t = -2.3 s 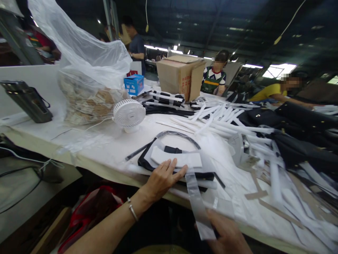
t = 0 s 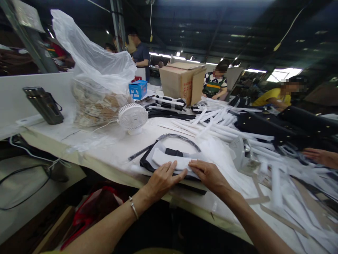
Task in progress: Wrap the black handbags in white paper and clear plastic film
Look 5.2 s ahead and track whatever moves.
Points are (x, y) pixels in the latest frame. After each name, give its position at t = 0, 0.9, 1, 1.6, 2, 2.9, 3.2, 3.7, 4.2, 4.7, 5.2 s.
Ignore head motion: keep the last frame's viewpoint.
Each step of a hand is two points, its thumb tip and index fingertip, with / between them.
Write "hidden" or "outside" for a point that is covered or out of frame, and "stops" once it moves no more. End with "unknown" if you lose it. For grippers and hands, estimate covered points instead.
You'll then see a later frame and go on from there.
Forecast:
clear plastic film strip: (191, 168) (186, 168) (187, 168) (187, 171) (189, 175) (190, 166) (189, 166) (188, 168) (189, 172) (176, 206) (176, 206)
long white foam strip: (182, 207) (182, 207) (182, 207) (154, 207) outside (193, 183) (195, 186) (191, 183) (185, 184) hidden hidden
left hand: (174, 175)/(186, 170) (185, 179)/(183, 172) (184, 179)/(188, 170) (184, 180)/(187, 177) (184, 189)/(188, 175) (184, 175)/(189, 174) (184, 176)/(188, 174) (179, 177)/(188, 176) (180, 178)/(186, 176) (183, 180)/(187, 176) (182, 180)/(189, 175)
right hand: (192, 168)/(186, 166) (190, 180)/(185, 173) (189, 180)/(185, 172) (157, 221)/(154, 216) outside (175, 178)/(171, 182) (187, 182)/(183, 187) (174, 179)/(173, 183) (185, 182)/(184, 182) (196, 186)/(196, 175) (191, 178)/(187, 175)

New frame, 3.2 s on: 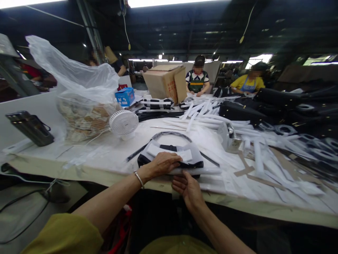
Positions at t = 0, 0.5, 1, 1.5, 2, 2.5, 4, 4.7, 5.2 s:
clear plastic film strip: (181, 155) (181, 157) (183, 161) (175, 191) (175, 191) (176, 195) (184, 206) (187, 183) (179, 190)
long white foam strip: (190, 171) (187, 170) (182, 172) hidden hidden hidden hidden hidden hidden
right hand: (181, 169)/(180, 174) (170, 170)/(170, 174) (181, 170)/(180, 171) (188, 169)/(187, 161) (185, 165)/(181, 163) (186, 197)/(176, 191) (184, 188)/(178, 189) (182, 167)/(178, 170) (185, 168)/(179, 164)

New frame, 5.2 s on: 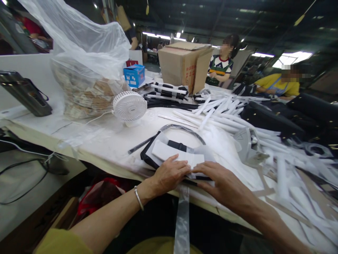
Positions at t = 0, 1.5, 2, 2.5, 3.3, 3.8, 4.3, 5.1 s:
clear plastic film strip: (183, 219) (183, 219) (183, 219) (183, 219) (185, 208) (188, 209) (198, 209) (191, 159)
right hand: (199, 180)/(193, 174) (187, 174)/(189, 174) (187, 176)/(188, 176) (188, 176)/(189, 178) (204, 207)/(192, 200) (193, 198)/(185, 196) (195, 183)/(188, 182) (190, 157)/(192, 159)

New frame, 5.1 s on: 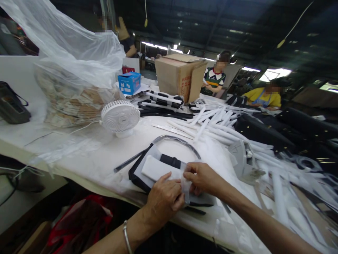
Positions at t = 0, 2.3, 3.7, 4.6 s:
left hand: (180, 191)/(180, 198) (184, 190)/(190, 188) (183, 190)/(189, 188) (185, 193)/(185, 192)

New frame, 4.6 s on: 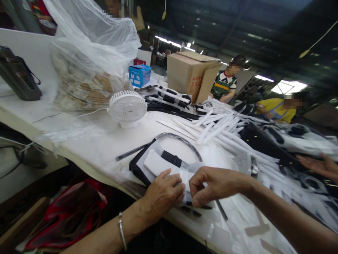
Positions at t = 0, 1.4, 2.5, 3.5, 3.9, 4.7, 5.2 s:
black handbag with white paper padding: (168, 171) (172, 177) (175, 179) (180, 167) (180, 167) (183, 167) (184, 165)
clear plastic film strip: (185, 183) (184, 180) (183, 174) (189, 172) stops
left hand: (184, 192)/(183, 191) (183, 191)/(186, 188) (181, 191)/(182, 184) (146, 171)/(154, 169) (143, 183)/(153, 165) (154, 155)/(152, 155) (157, 154)/(160, 145)
right hand: (196, 210)/(200, 205) (188, 156)/(190, 151) (176, 203)/(179, 182) (161, 177)/(155, 166) (160, 178)/(157, 165) (156, 179)/(161, 160) (155, 179)/(161, 161)

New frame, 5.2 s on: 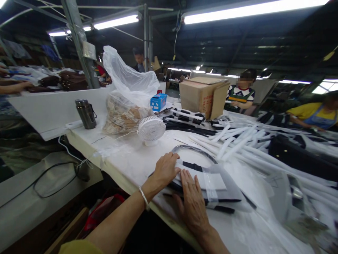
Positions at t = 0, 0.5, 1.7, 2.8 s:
clear plastic film strip: (210, 186) (210, 187) (210, 187) (213, 180)
left hand: (177, 167)/(178, 159) (174, 164)/(178, 160) (172, 190)/(178, 182) (175, 171)/(182, 168)
right hand: (176, 191)/(181, 173) (177, 190)/(180, 173) (177, 196)/(176, 179) (183, 180)/(183, 162)

